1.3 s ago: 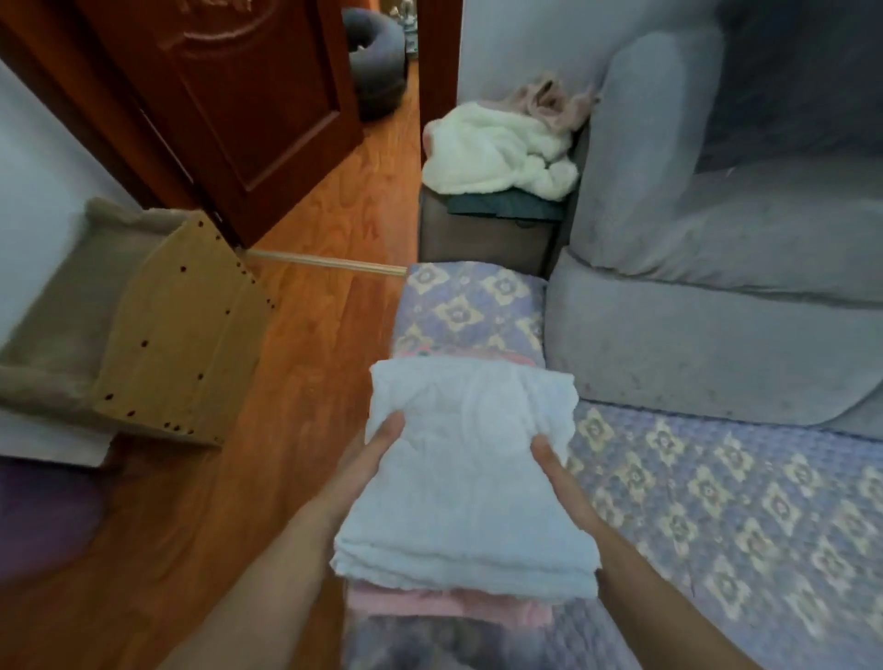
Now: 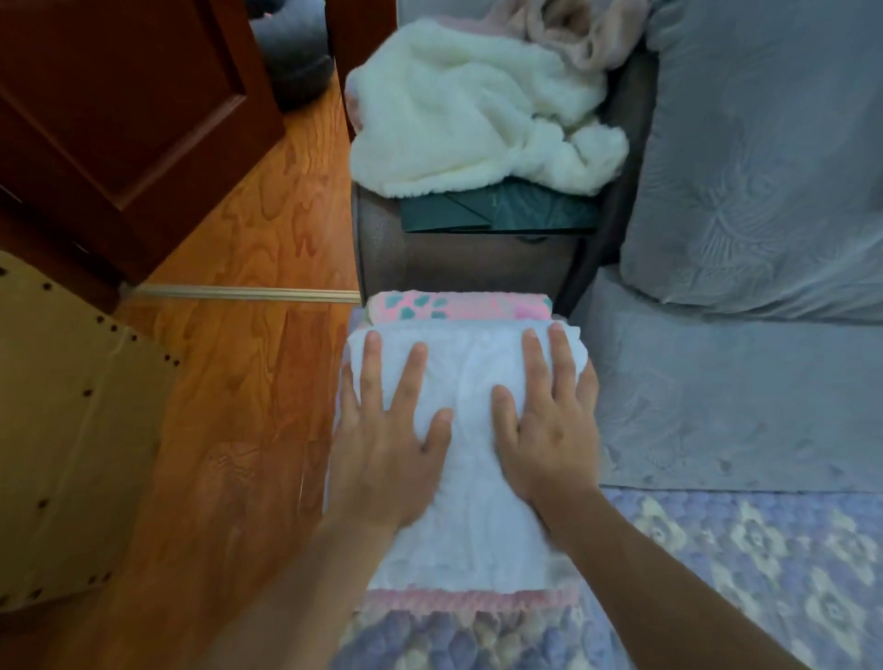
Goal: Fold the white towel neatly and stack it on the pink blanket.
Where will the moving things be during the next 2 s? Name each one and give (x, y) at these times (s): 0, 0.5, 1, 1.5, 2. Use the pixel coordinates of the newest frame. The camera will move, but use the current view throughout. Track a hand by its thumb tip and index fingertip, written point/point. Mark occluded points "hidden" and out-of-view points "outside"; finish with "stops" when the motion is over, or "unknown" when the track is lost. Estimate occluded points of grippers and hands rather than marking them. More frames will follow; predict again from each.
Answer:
folded white towel: (466, 449) (478, 423) (468, 418) (463, 407) (483, 433)
left hand: (440, 407)/(412, 347) (395, 320)/(354, 277) (462, 375)/(439, 317) (455, 390)/(437, 333) (474, 403)/(454, 331)
right hand: (505, 382)/(537, 336) (546, 338)/(615, 290) (514, 349)/(556, 297) (504, 363)/(530, 313) (514, 400)/(546, 321)

